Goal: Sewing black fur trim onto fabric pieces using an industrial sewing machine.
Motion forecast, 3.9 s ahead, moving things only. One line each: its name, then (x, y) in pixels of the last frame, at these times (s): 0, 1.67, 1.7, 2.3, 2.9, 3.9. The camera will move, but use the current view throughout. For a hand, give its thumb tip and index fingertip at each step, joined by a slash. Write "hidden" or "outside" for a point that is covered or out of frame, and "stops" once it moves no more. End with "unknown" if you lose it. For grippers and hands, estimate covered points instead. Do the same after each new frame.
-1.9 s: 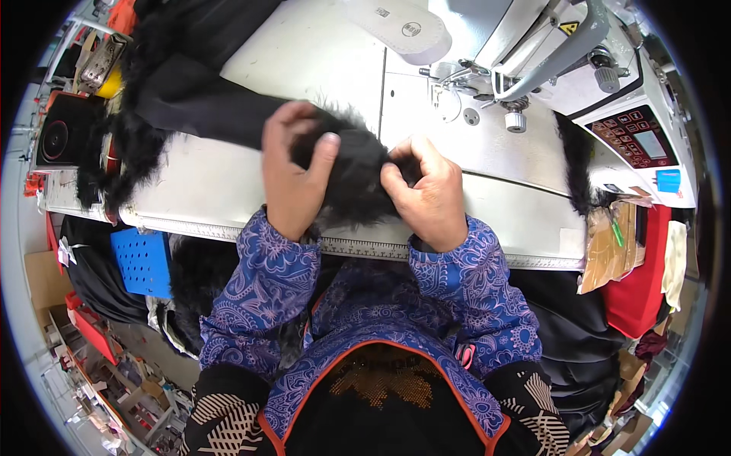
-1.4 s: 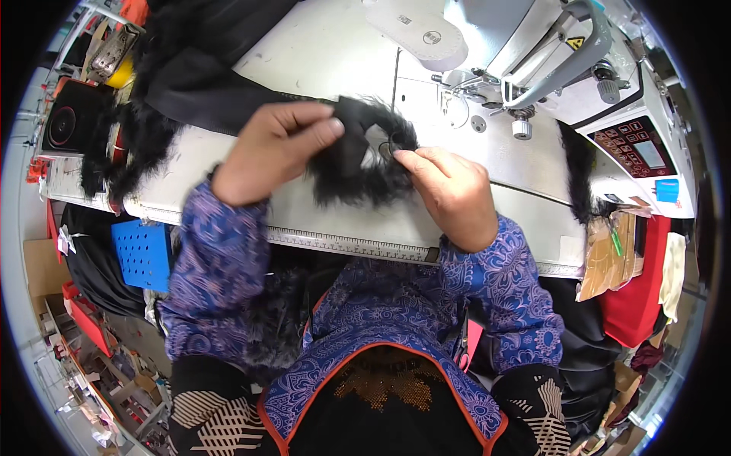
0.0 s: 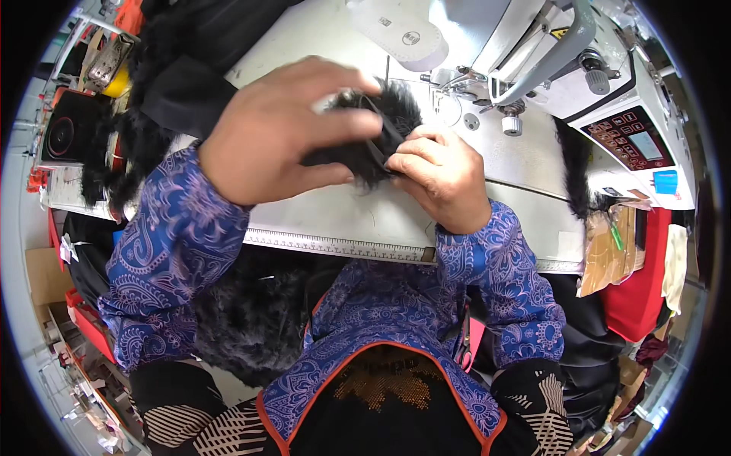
black fur-trimmed garment: (200, 100) (277, 47) stops
left hand: (314, 154)/(345, 114) (406, 114)/(417, 100) (405, 111)/(414, 97) (413, 136)/(422, 123) (411, 133)/(425, 125) (418, 126)/(429, 116)
right hand: (398, 183)/(395, 167) (431, 146)/(428, 133) (431, 146)/(428, 132) (442, 135)/(438, 122) (453, 141)/(441, 132) (444, 127)/(448, 119)

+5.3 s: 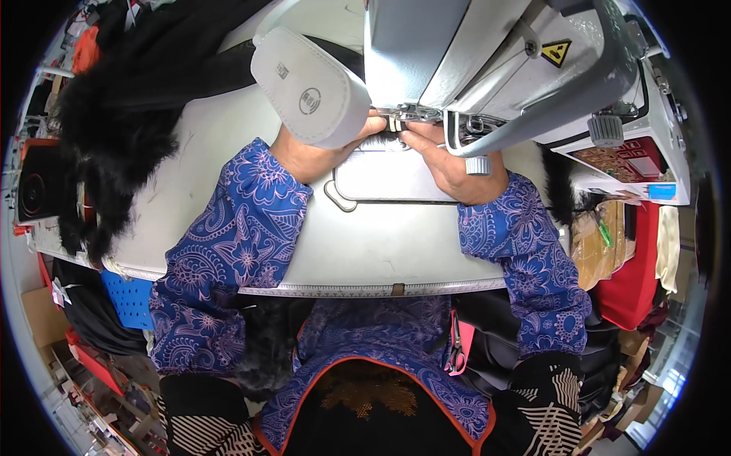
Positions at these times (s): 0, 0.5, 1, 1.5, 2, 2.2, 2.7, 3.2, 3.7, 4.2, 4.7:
black fur-trimmed garment: (217, 72) (218, 72) (219, 77) (219, 86) (221, 85) (219, 86) (220, 86) (218, 80) (218, 78) (217, 77) (218, 90)
left hand: (373, 134)/(378, 127) (377, 124)/(373, 110) (369, 156)/(383, 145) (357, 156)/(382, 140) (368, 148)/(393, 135) (361, 142)/(383, 131) (359, 180)/(382, 164) (357, 144)/(377, 133) (359, 140)/(384, 135) (354, 137)/(376, 132) (362, 164)/(377, 154)
right hand: (418, 146)/(406, 135) (416, 141)/(405, 132) (420, 157)/(411, 143) (417, 161)/(411, 151) (414, 162)/(404, 155) (414, 164)/(401, 156) (423, 169)/(410, 159) (408, 140)/(410, 130) (406, 138)/(411, 128) (411, 137)/(411, 128) (415, 158)/(405, 151)

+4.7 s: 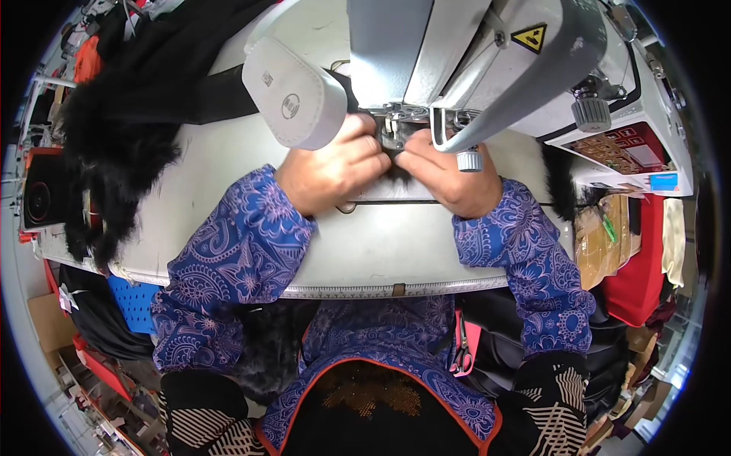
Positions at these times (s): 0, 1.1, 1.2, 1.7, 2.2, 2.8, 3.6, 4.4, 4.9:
left hand: (361, 165)/(375, 156) (353, 163)/(369, 153) (354, 168)/(371, 159) (354, 172)/(374, 162) (354, 150)/(374, 141) (357, 148)/(376, 140) (341, 133)/(354, 115) (352, 161)/(373, 146) (349, 177)/(370, 168)
right hand: (414, 157)/(403, 151) (412, 160)/(411, 155) (415, 154)/(413, 146) (414, 159)/(411, 148) (419, 142)/(407, 129) (419, 136)/(412, 125) (416, 155)/(410, 147) (410, 167)/(400, 160) (415, 163)/(401, 154)

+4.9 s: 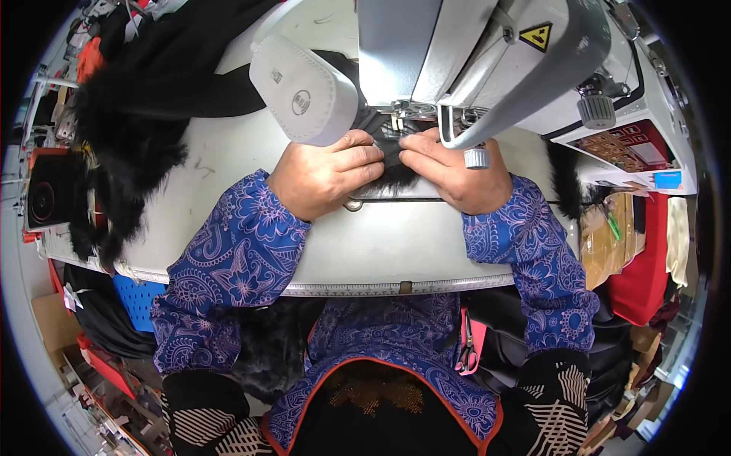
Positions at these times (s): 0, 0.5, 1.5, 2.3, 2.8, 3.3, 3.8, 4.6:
left hand: (356, 175)/(377, 166) (358, 166)/(378, 152) (365, 146)/(382, 134) (356, 115)/(359, 101) (358, 153)/(374, 142) (357, 167)/(377, 155) (367, 184)/(387, 162) (371, 164)/(378, 140)
right hand: (421, 161)/(408, 152) (426, 157)/(417, 148) (418, 135)/(424, 126) (420, 134)/(419, 122) (427, 149)/(417, 141) (424, 159)/(413, 154) (432, 153)/(414, 146) (448, 148)/(417, 133)

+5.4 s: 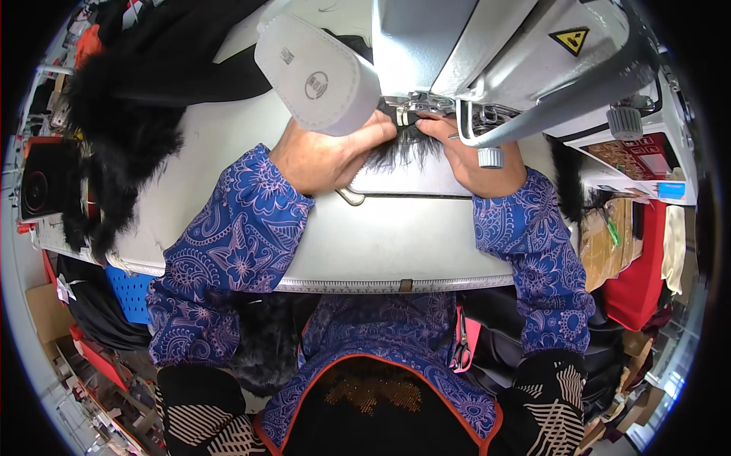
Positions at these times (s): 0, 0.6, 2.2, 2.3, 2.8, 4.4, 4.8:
black fur-trimmed garment: (228, 80) (227, 88) (225, 83) (226, 81) (227, 81) (186, 57) (186, 57)
black fur strip: (568, 180) (568, 180) (568, 180) (568, 180) (568, 180) (503, 199) (446, 220)
left hand: (361, 139)/(378, 123) (359, 154)/(377, 145) (363, 146)/(382, 138) (360, 137)/(379, 128) (363, 137)/(388, 129) (404, 214)/(441, 188) (412, 246)/(425, 221)
right hand: (452, 136)/(427, 122) (433, 151)/(424, 144) (424, 148)/(420, 141) (425, 131)/(428, 125) (428, 134)/(427, 127) (481, 250)/(486, 221) (421, 289)/(445, 197)

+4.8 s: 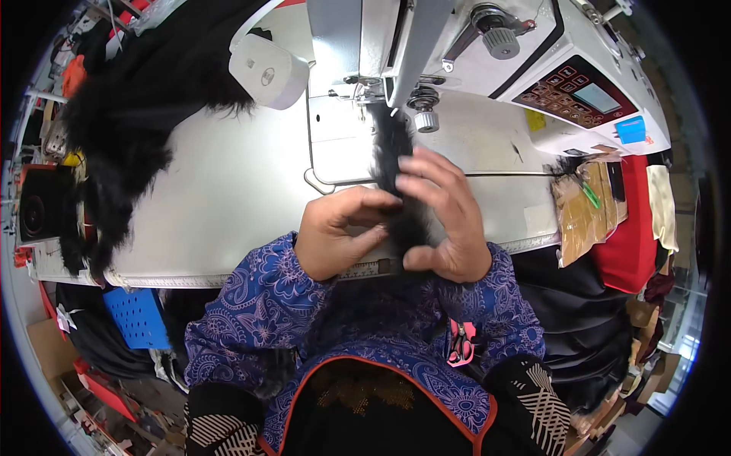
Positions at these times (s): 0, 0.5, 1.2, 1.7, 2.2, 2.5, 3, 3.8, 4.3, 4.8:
black fur-trimmed garment: (177, 71) (177, 71) (177, 71) (177, 71) (177, 71) (177, 71) (177, 71) (177, 71) (177, 71) (158, 96)
black fur strip: (399, 188) (305, 183) (358, 187) (358, 193) (360, 188) (362, 177) (361, 169) (365, 167) (365, 163) (336, 226)
left hand: (385, 230)/(393, 204) (253, 155)/(257, 151) (329, 150)/(336, 129) (345, 155)/(348, 136) (350, 137)/(350, 121) (347, 126)/(352, 108) (349, 121)/(350, 107) (351, 115)/(349, 105) (354, 106)/(343, 98) (276, 85)/(260, 76)
right hand: (393, 263)/(403, 176) (391, 249)/(382, 237) (386, 158)/(391, 150) (372, 148)/(370, 134) (371, 137)/(374, 126) (370, 121)/(374, 113) (373, 117)/(373, 108) (373, 116)/(375, 107) (376, 115)/(382, 110) (374, 188)/(373, 175)

